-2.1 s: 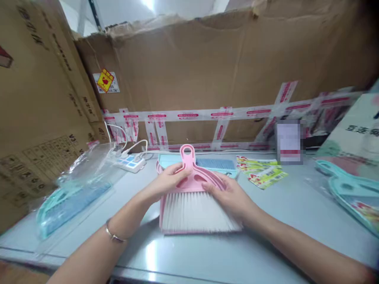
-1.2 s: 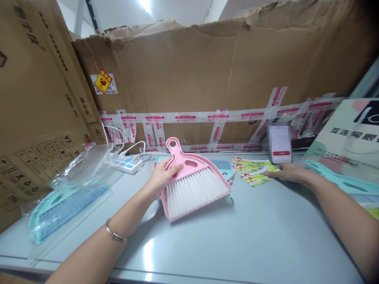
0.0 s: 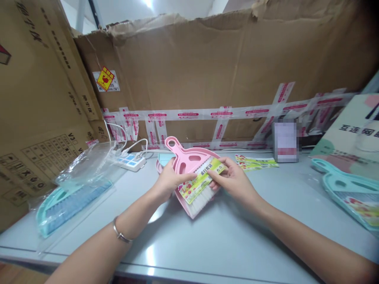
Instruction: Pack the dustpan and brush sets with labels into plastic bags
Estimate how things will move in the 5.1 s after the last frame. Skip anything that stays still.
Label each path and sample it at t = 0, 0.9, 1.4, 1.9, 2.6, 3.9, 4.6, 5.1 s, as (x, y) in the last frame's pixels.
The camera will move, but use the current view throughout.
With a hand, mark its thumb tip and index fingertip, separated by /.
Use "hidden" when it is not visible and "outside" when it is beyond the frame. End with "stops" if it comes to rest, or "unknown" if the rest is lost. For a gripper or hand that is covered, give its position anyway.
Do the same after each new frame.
pink dustpan and brush set: (195, 174) (202, 175) (206, 173) (207, 178) (217, 168) (223, 164) (211, 186) (214, 181)
yellow-green paper label: (203, 180) (208, 176) (215, 176) (214, 180) (226, 170) (238, 169) (218, 186) (220, 182)
clear plastic bag: (88, 164) (88, 164) (88, 164) (88, 164) (126, 170) (176, 157) (175, 149) (187, 148)
left hand: (200, 175)/(189, 161) (188, 162)/(174, 147) unknown
right hand: (206, 170)/(214, 166) (209, 170)/(210, 164) (215, 170)/(214, 164) (213, 172)/(212, 166) (223, 164)/(223, 158) (235, 162)/(232, 153) (216, 176)/(215, 171) (217, 175)/(216, 170)

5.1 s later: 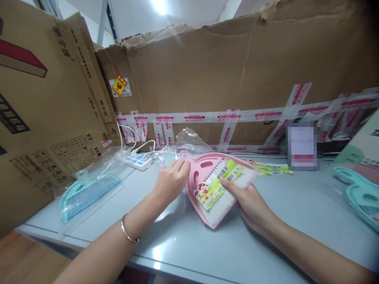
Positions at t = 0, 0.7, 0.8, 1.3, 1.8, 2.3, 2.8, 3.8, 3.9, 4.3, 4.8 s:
pink dustpan and brush set: (216, 183) (255, 157) (257, 155) (224, 186) (215, 179) (221, 171) (223, 168) (210, 165) (210, 165) (209, 161) (208, 159)
yellow-green paper label: (220, 184) (265, 161) (268, 159) (228, 184) (220, 183) (225, 178) (227, 176) (210, 168) (209, 169) (207, 164) (206, 164)
clear plastic bag: (189, 150) (189, 158) (186, 164) (182, 168) (198, 156) (208, 152) (215, 155) (208, 156) (208, 158) stops
left hand: (186, 168)/(187, 172) (176, 164)/(178, 166) (178, 167)/(181, 167) (174, 165)/(177, 162) (196, 178)/(202, 179) (208, 184)/(206, 173) (197, 168)/(205, 170) (195, 173)/(196, 167) (194, 171)/(195, 168) (199, 176)/(197, 161) (195, 169)/(193, 170)
right hand: (218, 177)/(219, 173) (258, 158)/(263, 147) (259, 157)/(261, 146) (227, 178)/(223, 170) (220, 179)/(219, 169) (225, 177)/(224, 165) (227, 174)/(232, 161) (234, 172)/(229, 155) (234, 179)/(223, 159) (227, 171)/(226, 166) (225, 169)/(231, 178)

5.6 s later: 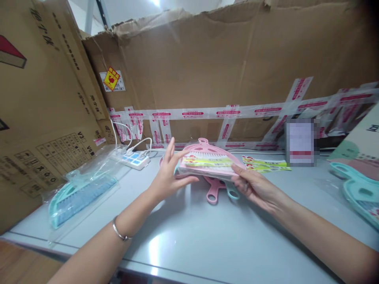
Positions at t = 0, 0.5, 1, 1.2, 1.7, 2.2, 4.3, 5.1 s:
pink dustpan and brush set: (207, 159) (212, 159) (209, 156) (206, 155) (208, 153) (210, 163) (363, 195) (363, 195)
yellow-green paper label: (207, 162) (208, 159) (207, 159) (204, 157) (204, 161) (207, 171) hidden outside
clear plastic bag: (207, 161) (211, 161) (209, 159) (206, 157) (206, 157) (208, 164) (365, 197) (365, 197)
teal dustpan: (176, 161) (176, 161) (176, 161) (176, 161) (176, 161) (176, 161) (178, 161) (162, 169)
teal brush with blue bristles: (231, 188) (231, 188) (231, 188) (231, 188) (231, 188) (231, 188) (231, 188) (222, 174)
left hand: (195, 178)/(192, 157) (190, 175)/(190, 161) (195, 176)/(188, 163) (194, 174)/(184, 165) (189, 169)/(183, 169) (183, 169)/(180, 151) (170, 172)/(165, 169) (141, 135)/(140, 128)
right hand: (227, 166)/(230, 171) (228, 165)/(232, 173) (229, 166)/(226, 171) (231, 172)/(226, 158) (229, 170)/(232, 167) (227, 168)/(228, 160) unknown

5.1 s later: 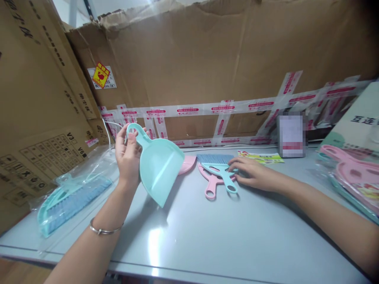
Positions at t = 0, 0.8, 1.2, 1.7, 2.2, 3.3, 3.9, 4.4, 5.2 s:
teal dustpan: (159, 167) (188, 190) (181, 193) (198, 168) (213, 179) (218, 194) (210, 184) (208, 184) (199, 174)
teal brush with blue bristles: (220, 169) (257, 171) (209, 200) (216, 181) (217, 177) (217, 189) (208, 182) (206, 182) (199, 170)
yellow-green paper label: (265, 159) (265, 159) (265, 159) (265, 159) (265, 159) (265, 159) (257, 166) (263, 165) (220, 193)
left hand: (135, 132)/(134, 125) (169, 146)/(169, 140) (177, 148)/(177, 141) (192, 163)/(189, 148) (197, 168)/(202, 159) (205, 179)/(205, 170) (194, 170)/(194, 168) (194, 170)/(194, 168) (190, 163)/(190, 162)
right hand: (234, 176)/(230, 175) (266, 141)/(258, 140) (218, 173)/(217, 179) (220, 165)/(222, 172) (230, 158)/(227, 161) (211, 163)/(213, 169) (252, 158)/(253, 158) (260, 158)/(281, 156) (249, 164)/(236, 146)

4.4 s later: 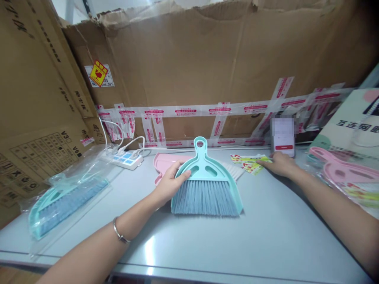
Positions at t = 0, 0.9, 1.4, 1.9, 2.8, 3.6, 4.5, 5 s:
teal dustpan: (205, 184) (197, 173) (198, 172) (199, 162) (214, 172) (207, 190) (214, 174) (212, 171)
teal brush with blue bristles: (204, 181) (196, 170) (198, 170) (199, 161) (213, 169) (205, 188) (213, 171) (211, 169)
yellow-green paper label: (257, 165) (218, 191) (208, 173) (201, 162) (218, 173) (209, 191) (219, 176) (212, 187)
clear plastic bag: (82, 163) (82, 163) (82, 163) (82, 163) (99, 150) (169, 162) (196, 153) (198, 156)
left hand: (192, 170)/(192, 167) (188, 163)/(188, 162) (194, 166)/(190, 162) (193, 166)/(181, 155) (93, 148)/(94, 149) (164, 159)/(165, 158) (203, 180)/(204, 178) (197, 176)/(202, 173)
right hand: (255, 159)/(273, 157) (245, 164)/(232, 146) (220, 166)/(223, 156) (223, 165)/(225, 162) (218, 169)/(219, 158) (210, 182)/(206, 174) (215, 175)/(214, 167) (211, 183)/(209, 168)

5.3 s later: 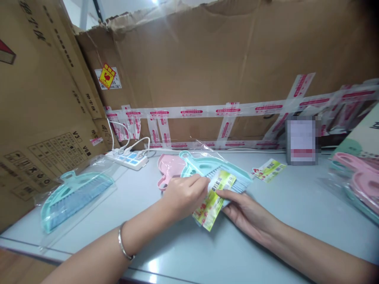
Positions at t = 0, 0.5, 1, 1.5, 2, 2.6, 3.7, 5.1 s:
teal dustpan: (216, 178) (223, 168) (226, 168) (217, 163) (212, 159) (212, 155) (215, 157) hidden
teal brush with blue bristles: (216, 176) (222, 166) (224, 166) (216, 160) (211, 157) (211, 153) (215, 155) hidden
yellow-green paper label: (214, 199) (227, 177) (231, 176) (217, 166) (212, 163) (213, 157) (212, 171) hidden
clear plastic bag: (203, 163) (211, 156) (219, 160) (214, 162) (212, 163) (215, 167) (214, 159) hidden
left hand: (203, 183)/(205, 186) (181, 160)/(176, 156) (202, 175)/(210, 178) (208, 184)/(210, 175) (198, 177)/(198, 177) (203, 199)/(198, 157) (192, 169)/(177, 149) (189, 170)/(192, 157)
right hand: (215, 190)/(213, 174) (229, 176)/(230, 165) (229, 174)/(233, 163) (228, 172)/(224, 175) (237, 169)/(230, 155) (233, 170)/(236, 167) (235, 168)/(231, 156) unknown

